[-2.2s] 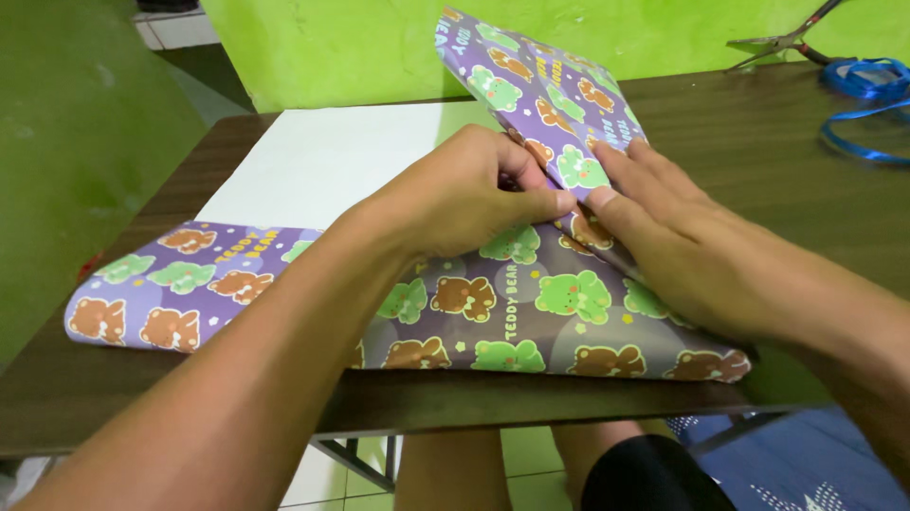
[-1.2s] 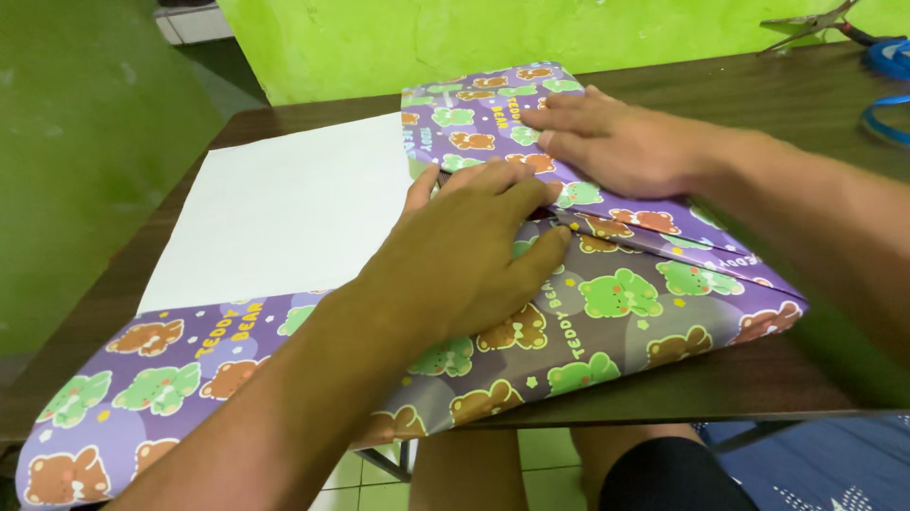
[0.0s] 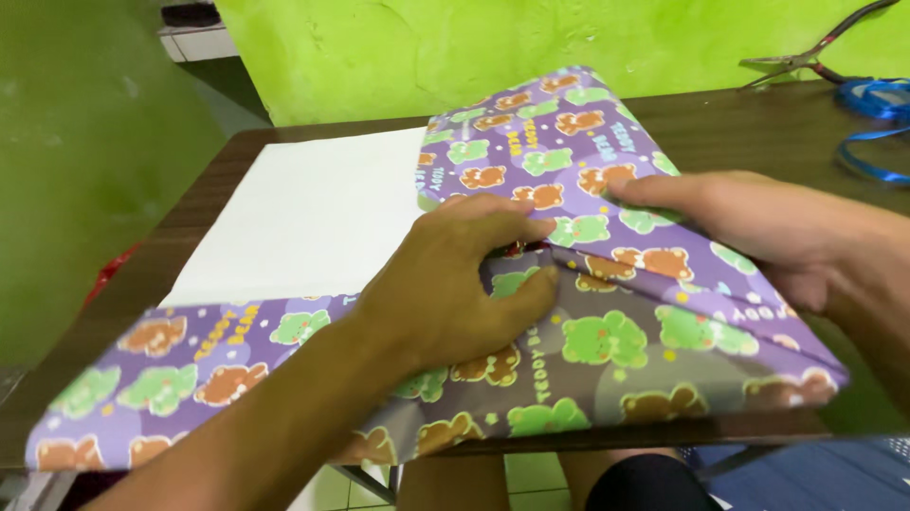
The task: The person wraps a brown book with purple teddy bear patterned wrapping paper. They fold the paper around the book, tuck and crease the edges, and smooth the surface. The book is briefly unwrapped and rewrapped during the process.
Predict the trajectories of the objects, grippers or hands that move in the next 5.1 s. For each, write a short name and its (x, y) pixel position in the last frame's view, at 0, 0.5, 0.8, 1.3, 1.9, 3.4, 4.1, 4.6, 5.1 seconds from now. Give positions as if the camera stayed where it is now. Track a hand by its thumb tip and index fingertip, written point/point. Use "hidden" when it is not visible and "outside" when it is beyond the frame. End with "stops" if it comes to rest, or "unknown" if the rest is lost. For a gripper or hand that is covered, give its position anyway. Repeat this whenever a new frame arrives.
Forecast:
purple teddy bear wrapping paper parcel: (491, 277) (489, 283) (500, 283) (526, 284) (501, 300) (502, 305) (522, 311) (526, 306) (556, 309)
left hand: (545, 288)/(537, 237) (576, 310)/(565, 243) (574, 321)/(564, 246) (581, 335)/(575, 260) (578, 326)/(563, 253) (421, 384)/(211, 354) (506, 466)/(398, 399) (545, 468)/(398, 392) (562, 457)/(423, 378)
right hand: (612, 189)/(612, 248) (603, 146)/(593, 179) (595, 127)/(591, 150) (621, 74)/(641, 85) (632, 276)/(607, 213) (531, 331)/(515, 262) (526, 229)/(523, 267) (545, 201)/(500, 236) (531, 241)/(506, 275)

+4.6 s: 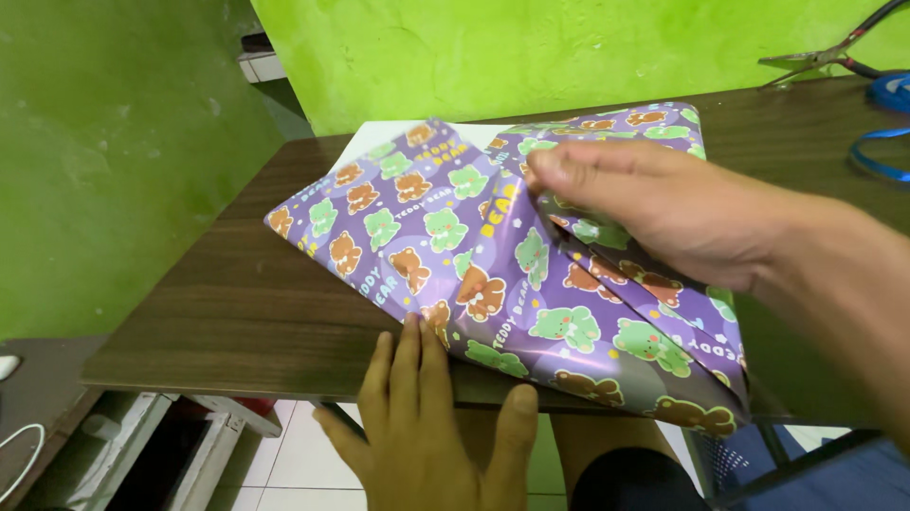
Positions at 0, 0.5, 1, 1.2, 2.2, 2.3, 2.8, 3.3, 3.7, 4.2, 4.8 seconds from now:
purple teddy bear wrapping paper parcel: (519, 255) (545, 260) (543, 254) (535, 247) (565, 247) (565, 248) (581, 221) (580, 222) (574, 221) (580, 224) (587, 203)
left hand: (532, 393)/(417, 325) (545, 383)/(438, 316) (575, 406)/(443, 311) (578, 410)/(447, 318) (536, 277)/(513, 260) (537, 275)/(505, 254) (557, 333)/(485, 281) (558, 302)/(525, 249) (578, 278)/(533, 264) (576, 262)/(539, 197) (583, 293)/(641, 210)
right hand: (528, 165)/(500, 198) (520, 199)/(506, 232) (502, 135)/(546, 157) (508, 142)/(519, 88) (618, 79)/(573, 146) (626, 80)/(591, 134) (704, 246)/(728, 197) (697, 325)/(717, 224) (667, 270)/(669, 201) (687, 185)/(707, 160) (750, 222)/(739, 153)

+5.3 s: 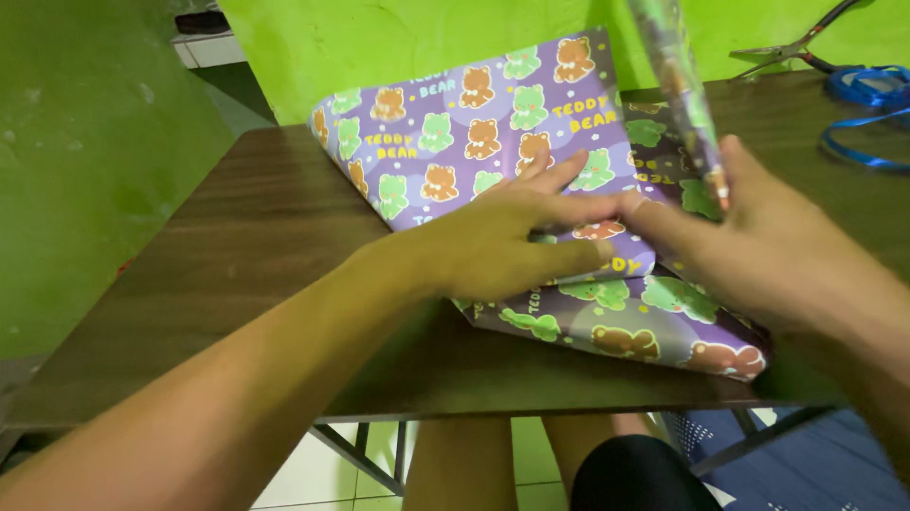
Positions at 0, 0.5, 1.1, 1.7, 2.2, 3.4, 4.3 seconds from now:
purple teddy bear wrapping paper parcel: (547, 206) (552, 202) (559, 205) (568, 206) (587, 209) (614, 182) (607, 186)
left hand: (609, 261)/(628, 199) (603, 161)/(593, 134) (420, 152)/(351, 120) (471, 214)/(481, 241) (522, 201)/(503, 116) (623, 285)/(658, 221) (615, 286)/(625, 228)
right hand: (649, 216)/(714, 159) (622, 240)/(746, 138) (651, 230)/(748, 126) (637, 235)/(679, 142) (636, 219)/(603, 173) (694, 267)/(718, 253) (694, 259)/(689, 218)

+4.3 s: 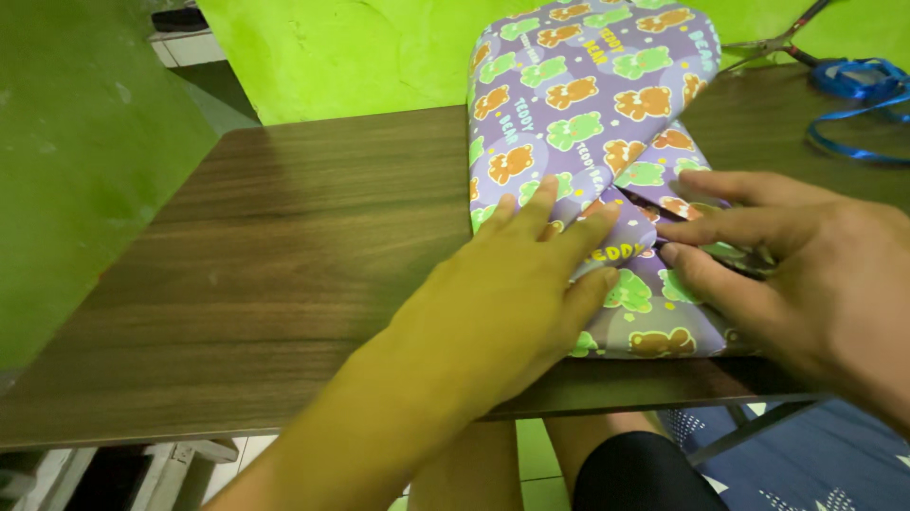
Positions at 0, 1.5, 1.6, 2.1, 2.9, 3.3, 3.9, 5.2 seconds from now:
purple teddy bear wrapping paper parcel: (590, 192) (579, 188) (577, 189) (580, 187) (600, 207) (595, 193) (596, 201) (602, 187)
left hand: (603, 295)/(610, 234) (613, 274)/(597, 213) (611, 272)/(590, 199) (607, 266)/(597, 211) (571, 266)/(490, 117) (543, 257)/(523, 163) (555, 261)/(569, 222) (517, 254)/(490, 202)
right hand: (680, 262)/(674, 220) (666, 254)/(633, 209) (664, 259)/(632, 213) (654, 287)/(624, 223) (671, 235)/(697, 151) (669, 242)/(646, 177) (646, 228)/(668, 155) (691, 206)/(667, 157)

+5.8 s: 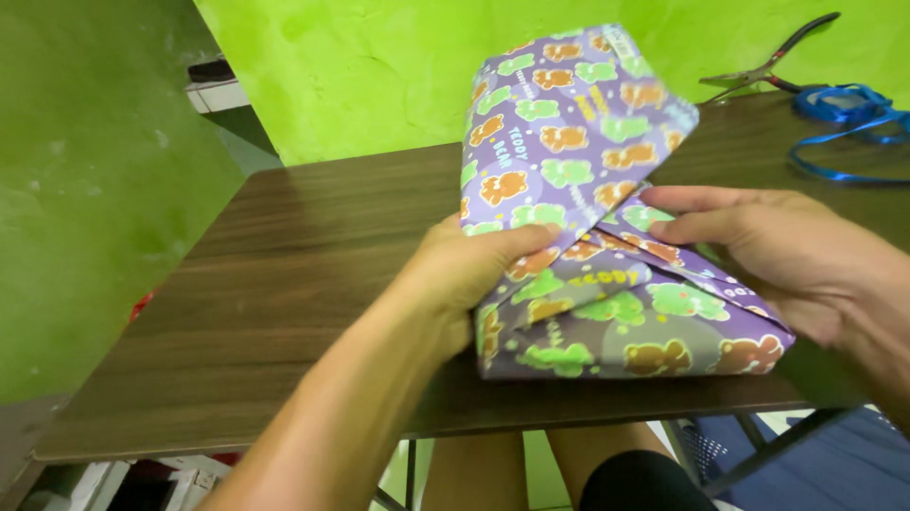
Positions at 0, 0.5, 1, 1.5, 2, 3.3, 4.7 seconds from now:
purple teddy bear wrapping paper parcel: (597, 220) (595, 231) (579, 254) (597, 252) (590, 269) (594, 267) (552, 292)
left hand: (546, 229)/(544, 216) (544, 270)/(503, 203) (484, 198)/(510, 197) (493, 171)/(518, 176) (499, 184)/(505, 194) (489, 157)/(446, 152) (402, 222)/(428, 198)
right hand: (664, 228)/(644, 203) (647, 191)/(605, 218) (614, 238)/(600, 244) (648, 160)/(613, 203) (646, 150)/(629, 194) (523, 229)/(515, 195) (424, 238)/(430, 225)

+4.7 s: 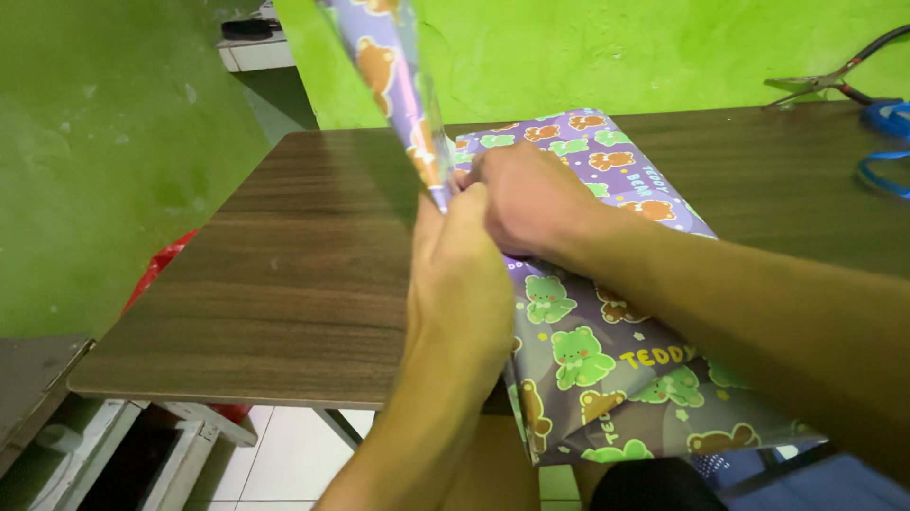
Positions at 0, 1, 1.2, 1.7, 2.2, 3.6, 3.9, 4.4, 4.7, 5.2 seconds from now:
purple teddy bear wrapping paper parcel: (604, 277) (668, 262) (661, 256) (656, 278) (657, 268) (639, 242) (619, 226) (646, 240) (640, 246) (631, 243)
left hand: (470, 187)/(489, 166) (679, 220)/(620, 143) (673, 244)/(630, 160) (696, 269)/(676, 192) (687, 256)/(691, 206) (554, 127)/(570, 136) (584, 106)/(593, 139) (687, 186)/(606, 175) (641, 174)/(574, 142) (562, 283)/(526, 181)
right hand: (469, 210)/(474, 198) (683, 237)/(683, 179) (673, 230)/(662, 216) (709, 214)/(783, 149) (714, 191)/(731, 172) (777, 120)/(720, 158) (714, 153)/(661, 192) (585, 258)/(547, 255) (594, 261)/(551, 260) (616, 248)/(537, 271)

